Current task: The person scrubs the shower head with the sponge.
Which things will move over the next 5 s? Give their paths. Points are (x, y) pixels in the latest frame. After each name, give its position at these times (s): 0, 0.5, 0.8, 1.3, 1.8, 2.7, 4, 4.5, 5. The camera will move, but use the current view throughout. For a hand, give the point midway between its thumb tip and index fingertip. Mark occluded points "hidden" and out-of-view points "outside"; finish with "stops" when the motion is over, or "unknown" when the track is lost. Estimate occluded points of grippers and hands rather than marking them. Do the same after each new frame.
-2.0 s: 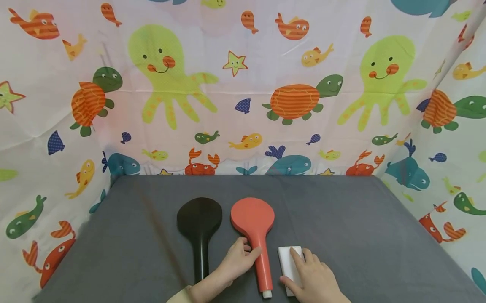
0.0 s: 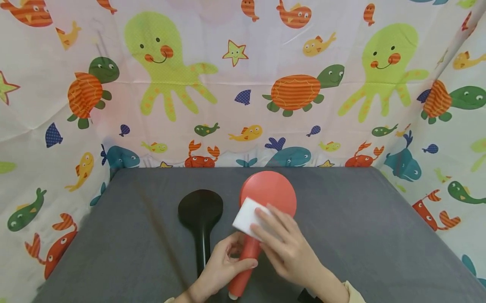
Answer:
coral red shower head: (260, 226) (265, 228) (264, 228) (263, 226) (259, 222) (260, 223) (251, 232) (261, 230) (253, 229)
white sponge: (254, 221) (270, 180) (274, 185) (254, 215) (284, 186) (291, 177) (256, 218) (300, 180) (259, 221)
right hand: (258, 233) (269, 190) (273, 196) (261, 227) (283, 195) (290, 187) (266, 227) (302, 184) (269, 229)

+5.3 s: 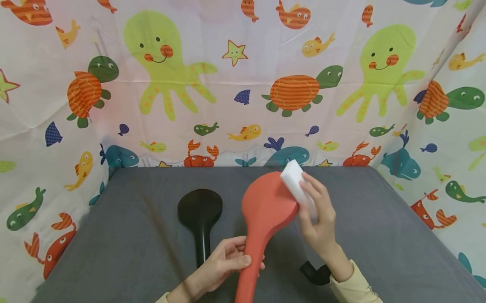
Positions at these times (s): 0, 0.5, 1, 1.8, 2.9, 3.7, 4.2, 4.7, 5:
coral red shower head: (261, 228) (264, 230) (267, 236) (254, 218) (258, 221) (257, 221) (250, 224) (251, 221) (246, 222)
white sponge: (298, 186) (307, 184) (306, 184) (302, 197) (303, 178) (303, 182) (255, 210) (271, 193) (254, 206)
left hand: (259, 249) (259, 251) (260, 254) (251, 236) (245, 229) (244, 229) (240, 228) (239, 228) (237, 226)
right hand: (300, 192) (313, 187) (314, 186) (305, 192) (306, 181) (305, 184) (260, 220) (269, 206) (259, 217)

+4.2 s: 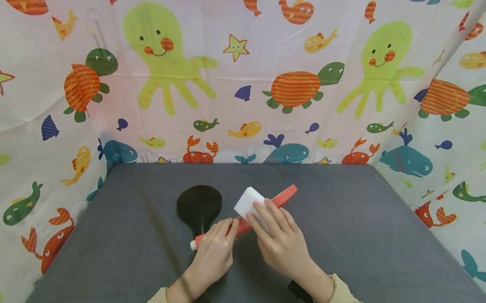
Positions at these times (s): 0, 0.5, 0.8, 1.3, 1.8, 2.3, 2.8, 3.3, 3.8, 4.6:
coral red shower head: (248, 222) (249, 219) (244, 220) (256, 209) (255, 210) (256, 219) (259, 222) (260, 225) (256, 219) (250, 212)
white sponge: (254, 208) (270, 191) (253, 204) (302, 183) (294, 191) (256, 208) (290, 181) (257, 190) (273, 203) (275, 195)
left hand: (238, 226) (237, 226) (235, 224) (246, 224) (252, 225) (259, 238) (258, 240) (259, 243) (257, 238) (253, 232)
right hand: (258, 219) (268, 205) (257, 215) (303, 179) (293, 188) (260, 212) (284, 185) (261, 196) (271, 205) (273, 198)

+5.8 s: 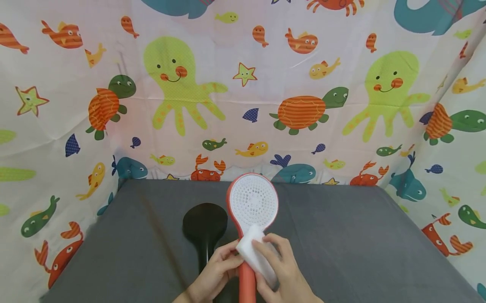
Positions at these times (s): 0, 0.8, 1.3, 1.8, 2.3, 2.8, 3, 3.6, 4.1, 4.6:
coral red shower head: (250, 228) (245, 216) (240, 216) (228, 214) (238, 224) (226, 217) (236, 223) (230, 221) (238, 222) (231, 219)
white sponge: (257, 253) (251, 244) (249, 262) (239, 274) (258, 242) (250, 279) (251, 252) (245, 265) (250, 245) (241, 268)
left hand: (252, 245) (247, 241) (243, 235) (234, 226) (243, 238) (236, 229) (242, 234) (236, 229) (240, 232) (238, 228)
right hand: (257, 257) (250, 247) (249, 264) (239, 280) (258, 239) (248, 273) (253, 252) (244, 269) (248, 249) (239, 274)

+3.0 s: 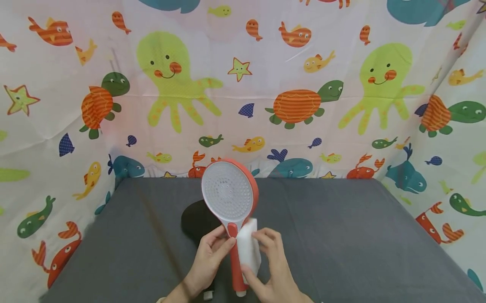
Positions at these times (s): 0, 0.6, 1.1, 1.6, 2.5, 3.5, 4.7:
coral red shower head: (233, 218) (227, 216) (236, 218) (228, 215) (229, 219) (221, 216) (219, 214)
white sponge: (249, 247) (243, 259) (248, 239) (239, 263) (235, 263) (231, 272) (236, 260)
left hand: (239, 229) (234, 224) (238, 227) (235, 224) (236, 228) (228, 221) (228, 221)
right hand: (251, 246) (242, 263) (246, 243) (237, 268) (235, 268) (231, 277) (235, 261)

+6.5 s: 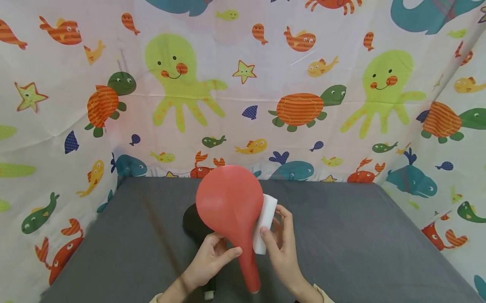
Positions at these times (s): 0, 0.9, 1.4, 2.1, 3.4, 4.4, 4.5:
coral red shower head: (238, 226) (241, 231) (238, 219) (253, 232) (256, 237) stops
white sponge: (265, 224) (268, 226) (262, 279) (288, 262) stops
left hand: (245, 235) (248, 240) (243, 224) (257, 232) (254, 240) (207, 247) (207, 248)
right hand: (265, 219) (267, 220) (262, 272) (286, 254) (284, 259) (283, 265) (284, 265)

